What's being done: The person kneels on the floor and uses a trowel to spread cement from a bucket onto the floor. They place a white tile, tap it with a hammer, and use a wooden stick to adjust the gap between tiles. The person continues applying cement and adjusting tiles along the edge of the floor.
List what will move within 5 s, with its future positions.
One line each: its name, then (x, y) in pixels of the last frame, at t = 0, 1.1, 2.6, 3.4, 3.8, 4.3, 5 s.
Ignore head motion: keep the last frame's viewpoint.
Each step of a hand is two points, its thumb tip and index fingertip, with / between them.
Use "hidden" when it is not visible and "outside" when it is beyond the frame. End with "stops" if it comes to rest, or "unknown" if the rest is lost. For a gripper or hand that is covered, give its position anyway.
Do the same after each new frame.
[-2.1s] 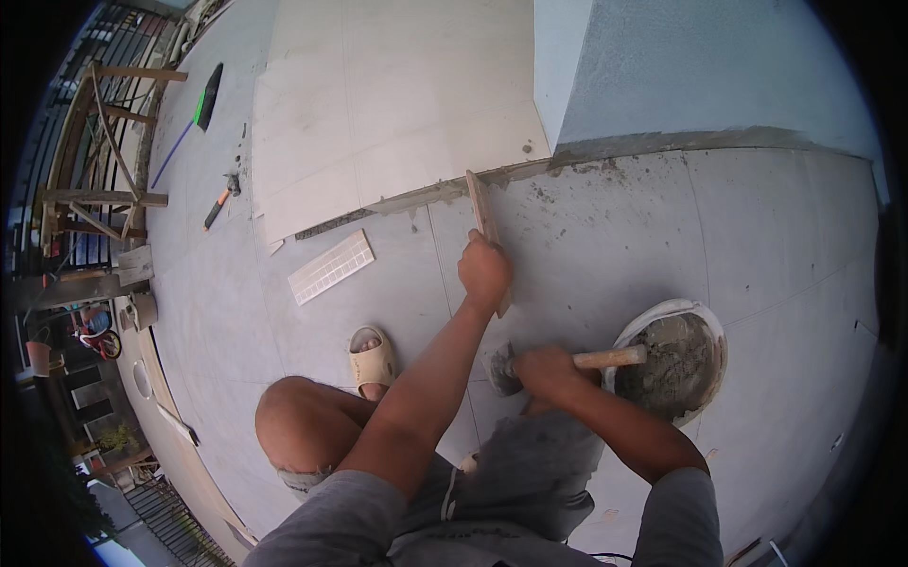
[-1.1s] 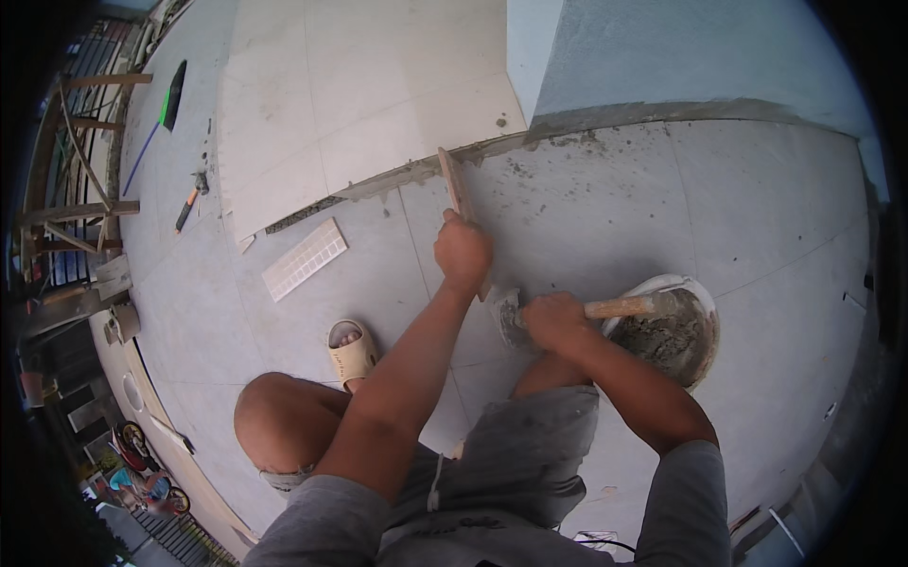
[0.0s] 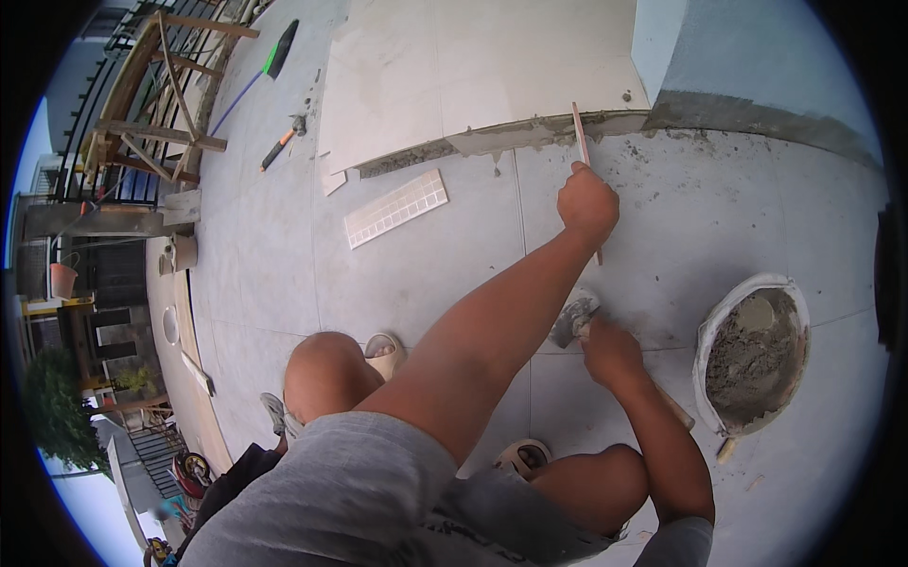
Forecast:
tile with reddish-brown back: (587, 177) (604, 178) (600, 177) (593, 179) (581, 168) (559, 176) (470, 267)
rubber mallet with wooden handle: (613, 353) (599, 361) (600, 368) stops
steel trowel with wooden handle: (729, 442) (729, 442) (748, 416) (745, 406) (766, 453) (721, 470) (619, 377)
left hand: (597, 192)/(584, 182) (621, 198)/(590, 177) (532, 243)/(524, 248) (587, 190)/(557, 191) (606, 195)/(585, 194) (537, 183)/(535, 181) (431, 266)/(449, 264)
right hand: (587, 344)/(599, 335) (595, 413)/(620, 390) (720, 440)/(739, 441) (732, 412)/(744, 411) (744, 458)/(755, 461) (702, 467)/(706, 462) (610, 398)/(629, 387)

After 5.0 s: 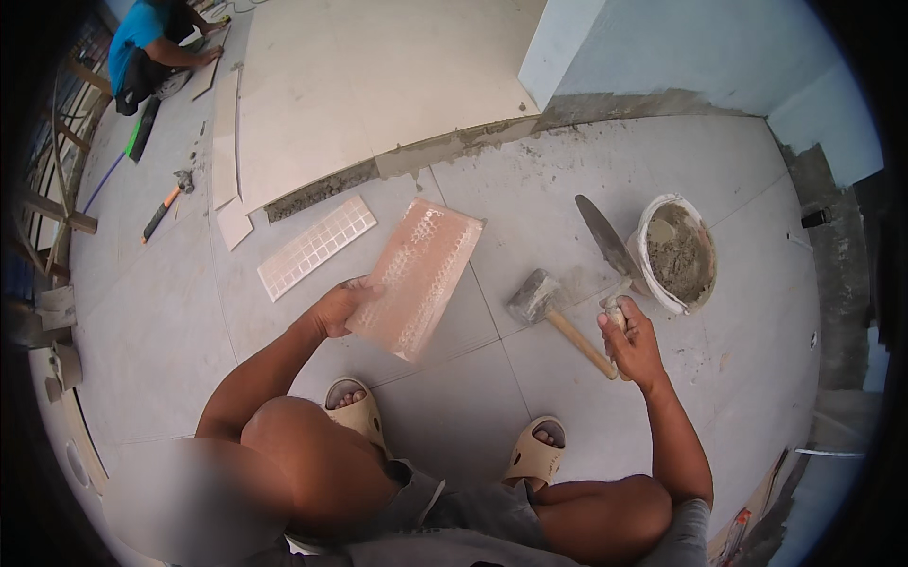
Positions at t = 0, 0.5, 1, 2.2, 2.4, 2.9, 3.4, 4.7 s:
tile with reddish-brown back: (417, 279) (515, 159) (488, 239) (406, 297) stops
steel trowel with wooden handle: (616, 279) (675, 199) (743, 278) (450, 191) (441, 185) (439, 176) (439, 173) (463, 148)
left hand: (382, 286)/(395, 283) (463, 185)/(470, 170) (440, 256)/(435, 253) (339, 304)/(328, 295) (307, 270)/(295, 253) (440, 345)/(436, 293) (424, 328)/(416, 280) (436, 334)/(432, 286)
right hand: (605, 317)/(610, 307) (653, 249)/(659, 255) (725, 283)/(722, 295) (429, 190)/(437, 203) (410, 181)/(419, 195) (410, 172)/(420, 186) (417, 168)/(419, 174) (448, 155)/(435, 148)

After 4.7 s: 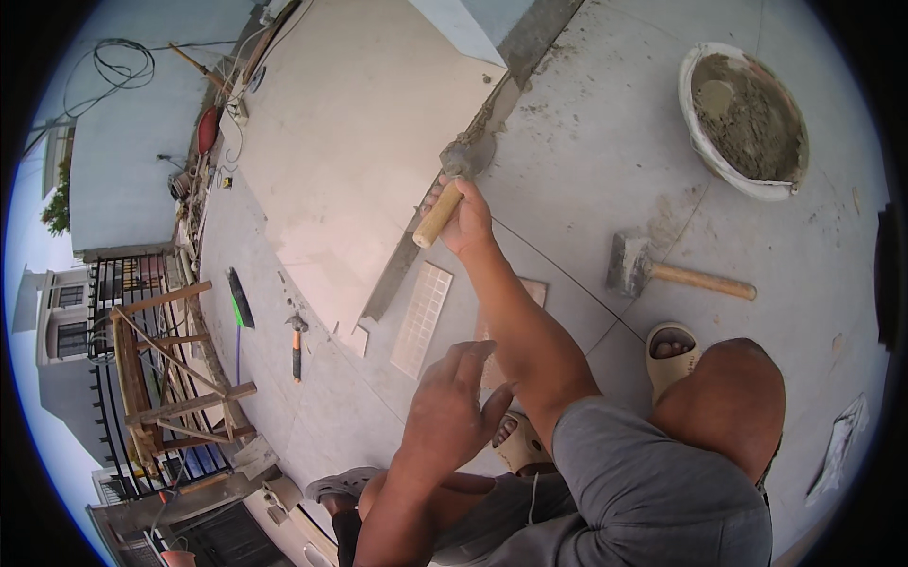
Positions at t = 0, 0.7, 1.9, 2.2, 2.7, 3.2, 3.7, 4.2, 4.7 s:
steel trowel with wooden handle: (458, 173) (501, 108) (594, 128) (516, 166) (466, 204) (434, 244) (507, 153) (666, 109) (542, 148)
left hand: (511, 388)/(487, 349) (515, 372)/(492, 332) (536, 395)/(513, 350) (528, 403)/(503, 360) (498, 423)/(470, 380) (491, 430)/(463, 391) (540, 437)/(521, 385) (556, 427)/(540, 376) (571, 454)/(565, 415)
right hand: (458, 179)/(445, 180) (514, 116)/(493, 118) (551, 147)/(598, 138) (494, 173)/(499, 173) (447, 219)/(449, 215) (419, 265)/(420, 259) (481, 171)/(486, 166) (620, 115)/(658, 119) (504, 160)/(528, 149)

